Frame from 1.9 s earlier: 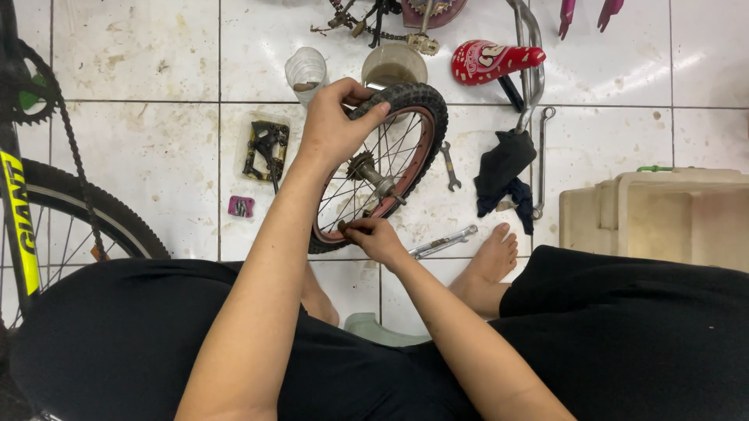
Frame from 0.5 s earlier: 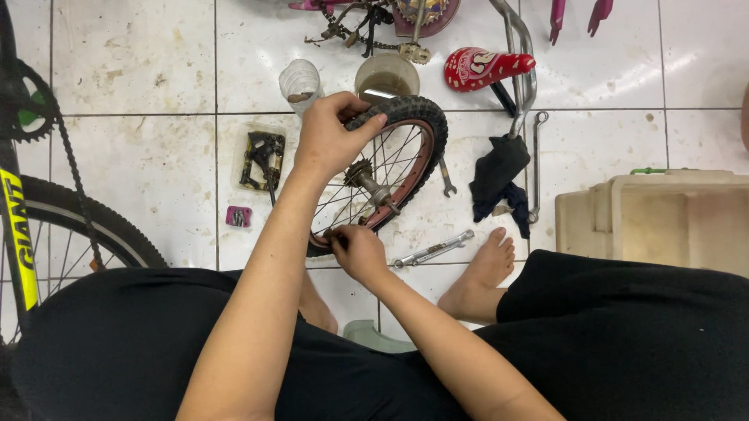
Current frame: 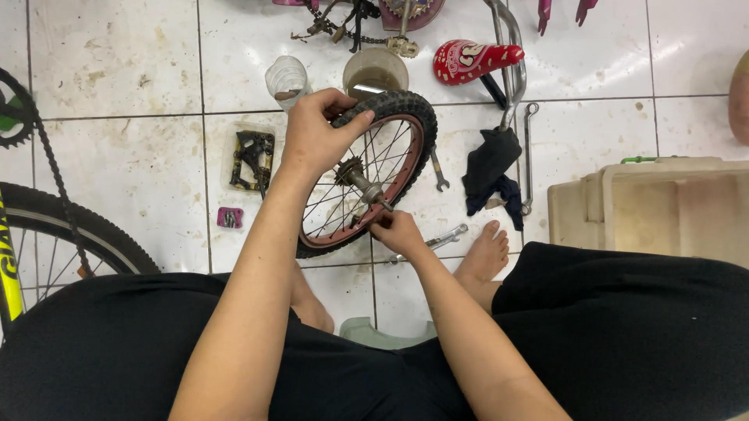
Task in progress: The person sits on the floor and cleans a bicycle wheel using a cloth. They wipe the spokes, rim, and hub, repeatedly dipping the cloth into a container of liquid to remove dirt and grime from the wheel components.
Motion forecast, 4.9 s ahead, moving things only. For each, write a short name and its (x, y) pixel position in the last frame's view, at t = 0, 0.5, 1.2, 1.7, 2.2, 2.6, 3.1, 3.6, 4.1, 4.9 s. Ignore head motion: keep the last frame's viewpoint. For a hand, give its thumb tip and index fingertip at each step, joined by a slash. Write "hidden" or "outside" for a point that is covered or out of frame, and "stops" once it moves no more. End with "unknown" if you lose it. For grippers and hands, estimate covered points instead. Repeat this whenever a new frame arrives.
small brownish cleaning cloth: (377, 222) (364, 225) (384, 213) (381, 214) (403, 199) (422, 190) (419, 183) (421, 147) (424, 139) (323, 204)
left hand: (371, 119)/(356, 108) (372, 121)/(357, 109) (372, 125)/(358, 111) (376, 124)/(362, 109) (379, 129)/(366, 113) (378, 128)/(364, 112) (376, 126)/(360, 110) (370, 123)/(354, 110) (363, 96)/(365, 113) (346, 98)/(357, 112)
right hand: (375, 230)/(374, 227) (360, 228)/(360, 221) (381, 219)/(380, 213) (376, 219)/(377, 215) (398, 196)/(401, 196) (417, 186)/(420, 186) (407, 182)/(417, 177) (429, 144)/(433, 149) (421, 138)/(436, 132) (316, 213)/(314, 201)

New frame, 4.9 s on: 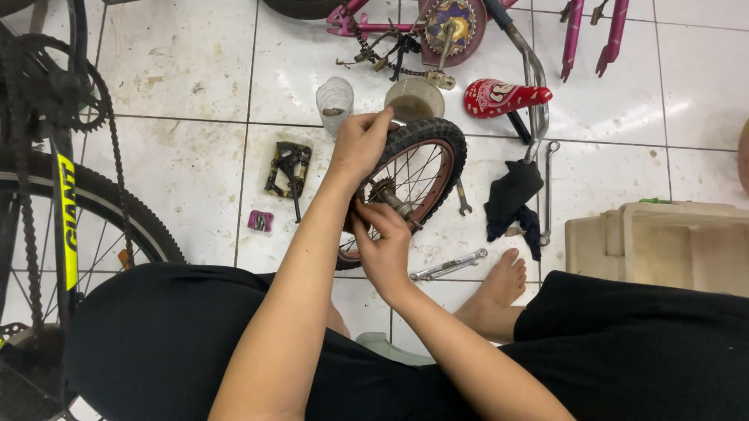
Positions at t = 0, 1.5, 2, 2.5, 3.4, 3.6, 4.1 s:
small bicycle wheel with pink rim: (396, 193) (381, 230) (359, 228) (355, 200) stops
small brownish cleaning cloth: (358, 207) (459, 94) (425, 116) (395, 126) (391, 131) stops
left hand: (389, 112)/(397, 127) (369, 192)/(350, 160) (359, 183)/(334, 163) (360, 164)/(353, 154) stops
right hand: (351, 216)/(350, 204) (472, 106)/(463, 85) (432, 125)/(419, 115) (407, 137)/(397, 131) (391, 136)/(391, 125) (393, 143)/(392, 132) (384, 135)/(397, 139)

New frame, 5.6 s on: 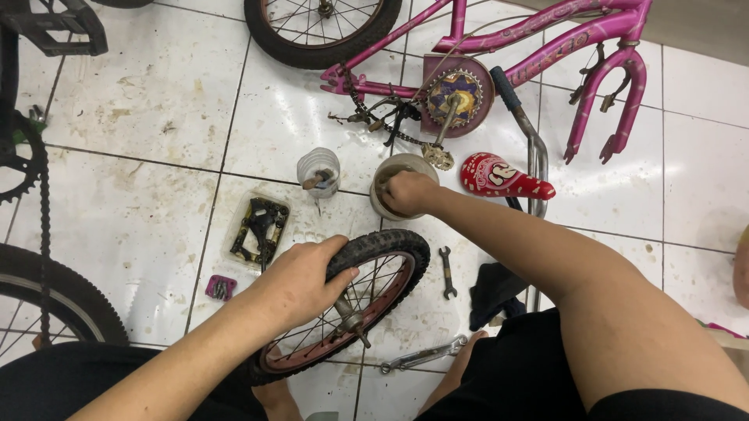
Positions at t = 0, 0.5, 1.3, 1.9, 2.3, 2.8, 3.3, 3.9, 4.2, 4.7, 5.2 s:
small bicycle wheel with pink rim: (342, 308) (342, 309) (344, 308) (371, 316) (365, 298) (355, 296) (350, 294) (359, 293) stops
small brownish cleaning cloth: (386, 193) (388, 187) (410, 166) (422, 320) (427, 246) (357, 302) (337, 308) (342, 305) (311, 348) (321, 357) (374, 307)
left hand: (349, 271)/(345, 244) (350, 272)/(344, 246) (363, 268)/(344, 240) (410, 249)/(381, 239) (402, 231)/(379, 235) (392, 215)/(369, 224) (386, 213)/(363, 221) (388, 211)/(368, 221) (382, 209)/(364, 221) (392, 219)/(374, 225) (396, 235)/(368, 222)
right hand: (386, 195)/(397, 202) (388, 187)/(399, 193) (419, 178)/(408, 162) (432, 333)/(432, 314) (414, 259)/(425, 239) (353, 291)/(358, 285) (332, 302)/(338, 299) (336, 310)/(341, 304) (313, 348)/(309, 348) (321, 364)/(319, 368) (366, 311)/(369, 303)

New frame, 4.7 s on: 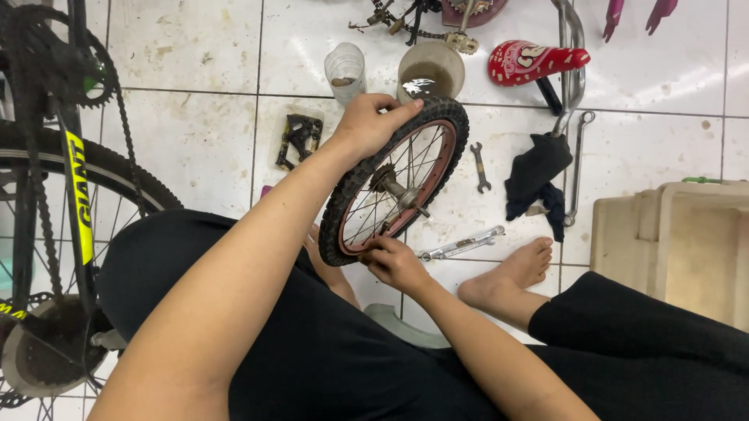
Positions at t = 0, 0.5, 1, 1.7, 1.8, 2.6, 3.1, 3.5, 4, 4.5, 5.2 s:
small bicycle wheel with pink rim: (393, 184) (393, 179) (393, 174) (388, 171) (388, 169) (395, 169) (407, 161) (403, 159) (419, 159) (424, 164) (412, 205)
small brownish cleaning cloth: (367, 253) (414, 218) (450, 202) (419, 212) (416, 214) (437, 146) (463, 154) (451, 142) (455, 144) (459, 150) (456, 175)
left hand: (420, 103)/(405, 120) (425, 117)/(399, 117) (406, 128)/(388, 113) (408, 123)/(396, 107) (408, 123)/(396, 105) (434, 100)/(435, 119) (433, 103)/(430, 103) (451, 93)/(440, 94) (381, 173)/(373, 189) (376, 158)/(387, 165) (386, 189)/(386, 211)
right hand: (368, 259)/(366, 261) (407, 221)/(408, 214) (448, 203)/(451, 196) (415, 217)/(415, 207) (413, 216)/(412, 208) (458, 138)/(461, 139) (474, 157)/(461, 150) (456, 154)/(448, 147) (468, 145)/(458, 136) (473, 155)/(462, 146) (457, 173)/(453, 166)

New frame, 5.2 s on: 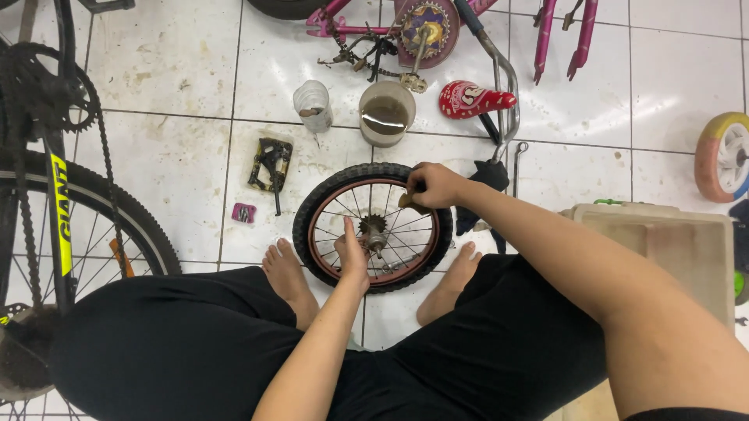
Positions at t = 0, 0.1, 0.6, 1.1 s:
left hand: (349, 214)/(350, 232) (345, 216)/(347, 234) (349, 192)/(352, 214) (364, 196)/(345, 209)
right hand: (413, 200)/(409, 193) (415, 199)/(410, 194) (424, 204)/(421, 204) (424, 199)/(413, 184)

